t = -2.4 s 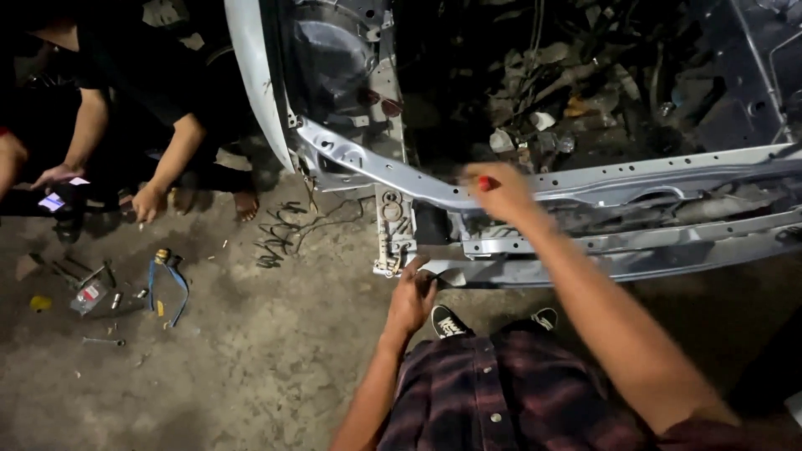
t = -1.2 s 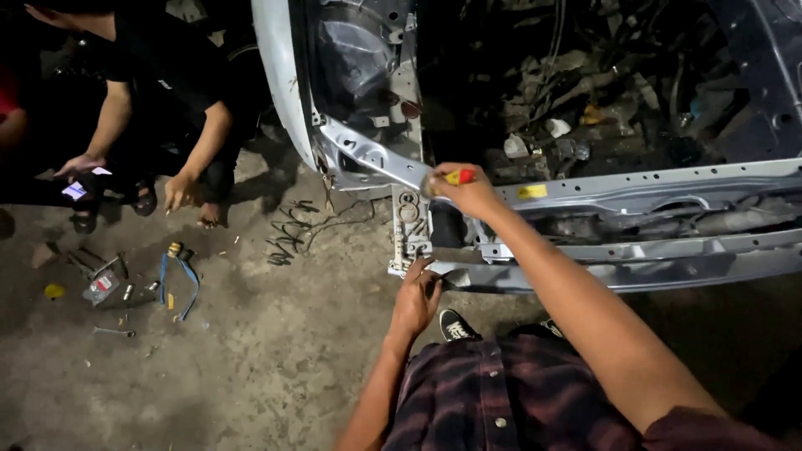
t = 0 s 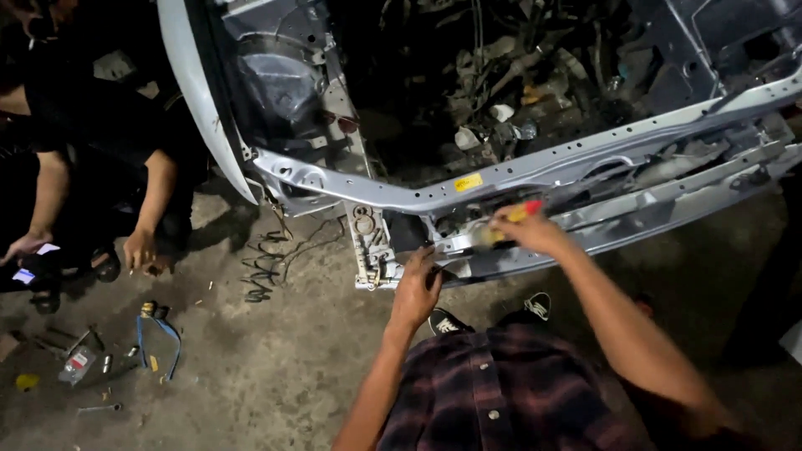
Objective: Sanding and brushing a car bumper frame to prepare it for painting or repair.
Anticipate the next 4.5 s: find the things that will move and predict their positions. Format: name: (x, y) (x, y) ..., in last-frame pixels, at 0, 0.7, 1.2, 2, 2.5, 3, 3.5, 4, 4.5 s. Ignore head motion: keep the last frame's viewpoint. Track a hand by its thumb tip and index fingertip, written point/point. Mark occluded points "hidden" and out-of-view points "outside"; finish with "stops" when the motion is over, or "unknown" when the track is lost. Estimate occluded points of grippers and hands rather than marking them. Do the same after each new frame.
yellow paintbrush with red tip: (506, 219) (623, 216) (715, 196) (747, 192) (759, 178) (749, 174) outside outside outside
gray piece of sandpaper: (454, 269) (499, 266) (581, 250) (630, 229) (621, 232) (623, 236) (719, 200) (729, 190) (726, 191)
left hand: (440, 275)/(438, 270) (488, 271)/(486, 262) (569, 254)/(569, 246) (619, 231)/(614, 229) (610, 237)/(605, 235) (612, 243)/(609, 236) (703, 206)/(702, 200) (724, 192)/(716, 191) (723, 195)/(714, 192)
right hand: (486, 230)/(490, 225) (617, 218)/(622, 205) (705, 196)/(709, 182) (723, 199)/(714, 195) (748, 181)/(744, 181) (744, 175)/(746, 175) outside outside outside

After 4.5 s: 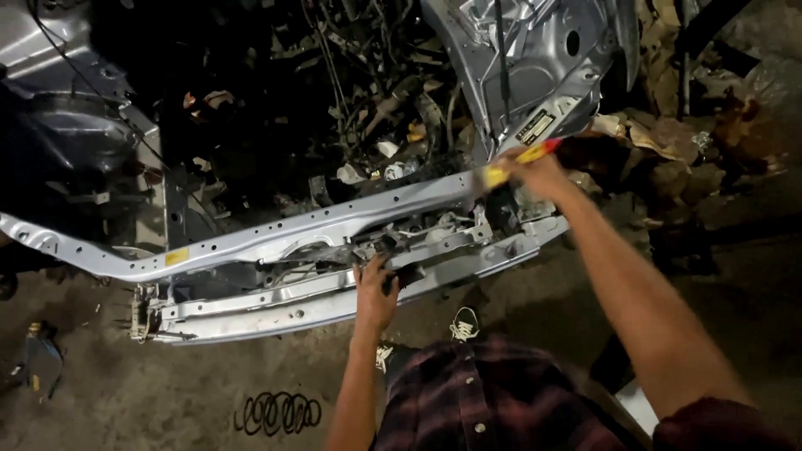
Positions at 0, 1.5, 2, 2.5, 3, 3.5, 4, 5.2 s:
yellow paintbrush with red tip: (516, 163) (551, 140) (541, 149) (506, 227) (531, 213) (523, 195) (526, 239) (392, 307)
gray piece of sandpaper: (406, 276) (411, 271) (411, 270) (408, 276) (391, 311) (389, 320) (404, 304) (315, 382)
left hand: (400, 280)/(396, 276) (399, 274)/(395, 274) (400, 272)/(394, 270) (397, 276)/(394, 272) (375, 320)/(376, 316) (373, 328)/(375, 322) (387, 313)/(388, 308) (299, 387)/(302, 373)
right hand: (496, 174)/(497, 167) (536, 150)/(534, 148) (523, 152)/(522, 147) (492, 233)/(488, 225) (507, 210)/(515, 211) (507, 196)/(509, 200) (517, 237)/(515, 230) (377, 300)/(377, 296)

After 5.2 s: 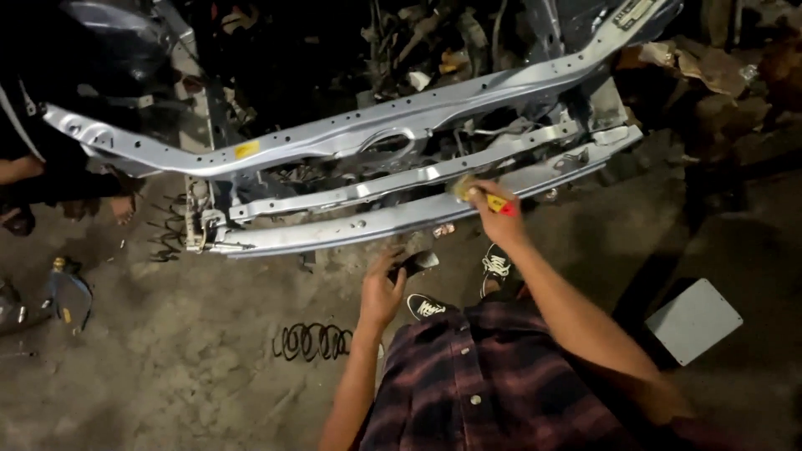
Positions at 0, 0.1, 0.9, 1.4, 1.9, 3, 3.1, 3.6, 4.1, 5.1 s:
yellow paintbrush with red tip: (485, 198) (509, 194) (515, 196) (587, 161) (567, 161) (463, 201) (454, 207) (409, 208) (381, 215) (356, 217)
gray piece of sandpaper: (420, 262) (410, 267) (413, 269) (496, 218) (517, 208) (391, 241) (377, 243) (350, 258) (343, 259) (322, 266)
left hand: (405, 266)/(404, 255) (394, 271)/(393, 261) (398, 273)/(398, 267) (485, 218)/(477, 222) (506, 211)/(503, 210) (374, 244)/(373, 242) (361, 247)/(362, 242) (335, 261)/(336, 255) (329, 266)/(330, 258) (307, 275)/(305, 274)
right hand: (469, 192)/(469, 188) (501, 181)/(494, 184) (508, 196)/(510, 190) (574, 166)/(577, 156) (554, 170)/(556, 159) (453, 204)/(456, 198) (448, 208)/(445, 199) (401, 213)/(404, 205) (374, 223)/(377, 217) (351, 220)/(370, 226)

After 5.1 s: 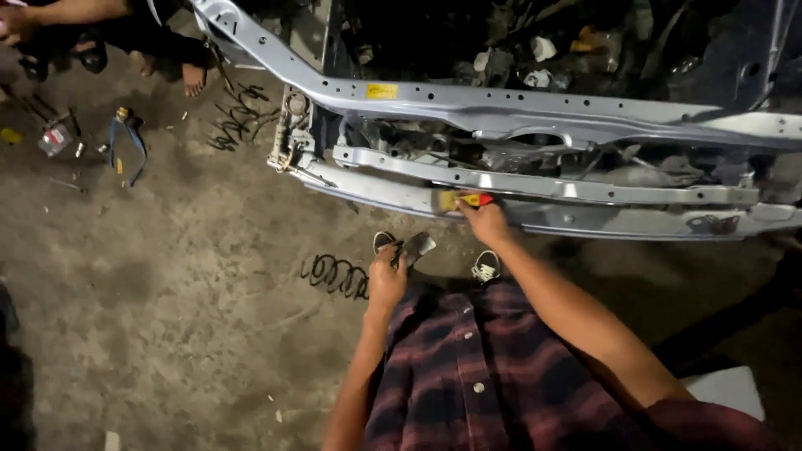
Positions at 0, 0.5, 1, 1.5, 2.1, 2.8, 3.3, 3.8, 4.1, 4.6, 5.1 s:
yellow paintbrush with red tip: (461, 200) (436, 195) (421, 194) (408, 184) (364, 186) (386, 190) (354, 148) (346, 87) (314, 84) (395, 94) (441, 91)
gray piece of sandpaper: (420, 246) (359, 209) (340, 210) (322, 207) (308, 210) (312, 201) (322, 187) (305, 189) (310, 186) (353, 164) (345, 176)
left hand: (403, 251)/(397, 246) (343, 204)/(343, 205) (322, 207)/(324, 208) (304, 204)/(310, 202) (292, 207)/(297, 203) (294, 196)/(300, 194) (302, 188)/(310, 182) (288, 189)/(293, 187) (291, 187)/(298, 187) (339, 170)/(343, 154) (336, 179)/(339, 168)
right hand: (458, 203)/(471, 214) (428, 194)/(432, 186) (415, 190)/(417, 186) (394, 184)/(408, 190) (347, 186)/(371, 190) (368, 188)/(386, 191) (342, 148)/(346, 143) (327, 87)/(379, 91) (295, 89)/(316, 84) (383, 86)/(410, 93) (430, 79)/(440, 79)

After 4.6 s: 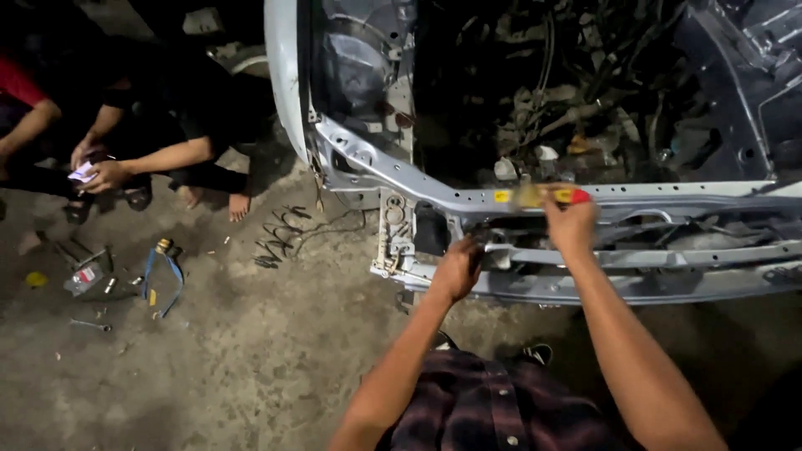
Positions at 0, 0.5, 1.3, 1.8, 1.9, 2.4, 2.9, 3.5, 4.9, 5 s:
yellow paintbrush with red tip: (549, 195) (595, 189) (669, 180) (711, 175) (756, 168) (756, 167) (755, 178) (759, 187) (726, 222) (788, 214)
gray piece of sandpaper: (495, 258) (494, 269) (599, 222) (596, 214) (600, 212) (605, 209) (609, 210) (613, 213) (675, 266) (678, 269)
left hand: (482, 265)/(482, 251) (488, 273)/(485, 262) (578, 221)/(578, 213) (586, 213)/(578, 211) (590, 213)/(582, 211) (596, 209)/(584, 193) (600, 212)/(592, 209) (604, 215)/(597, 213) (659, 268)/(658, 263) (665, 265)/(661, 260)
right hand: (541, 190)/(559, 194) (584, 181)/(592, 181) (661, 178)/(669, 180) (698, 174)/(712, 170) (738, 162)/(746, 158) (745, 164)/(751, 161) (749, 175)/(749, 174) (753, 185)/(755, 188) (709, 229)/(723, 223) (771, 212)/(795, 211)

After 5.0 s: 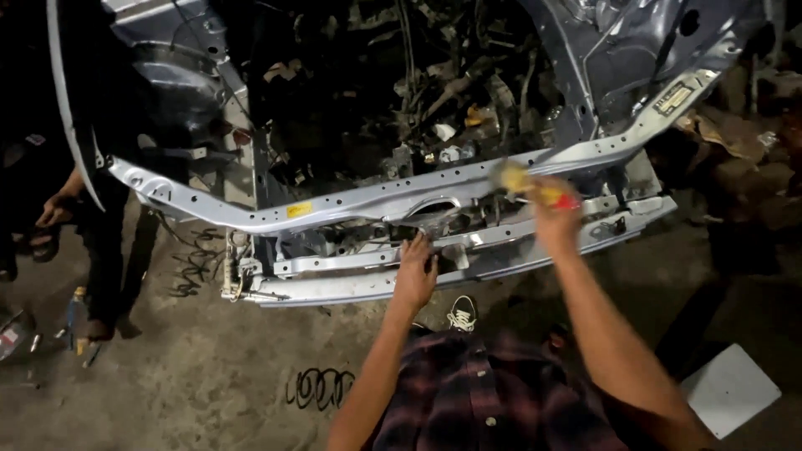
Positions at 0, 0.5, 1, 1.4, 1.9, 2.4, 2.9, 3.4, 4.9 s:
yellow paintbrush with red tip: (536, 189) (529, 192) (554, 195) (605, 191) (676, 179) (622, 237) (615, 242) (562, 259) (446, 266)
gray piece of sandpaper: (451, 259) (448, 264) (478, 255) (548, 248) (559, 245) (620, 234) (632, 225) (658, 201) (507, 235)
left hand: (436, 259)/(438, 252) (429, 265)/(435, 252) (459, 252)/(460, 241) (535, 262)/(532, 246) (542, 243)/(540, 244) (609, 235)/(611, 242) (629, 238)/(617, 242) (589, 264)/(582, 255) (456, 275)/(462, 262)
right hand: (525, 189)/(540, 186) (522, 196)/(528, 188) (544, 195)/(546, 188) (597, 186)/(600, 189) (670, 169)/(673, 175) (620, 244)/(620, 233) (646, 221)/(644, 222) (658, 203)/(660, 199) (516, 244)/(505, 224)

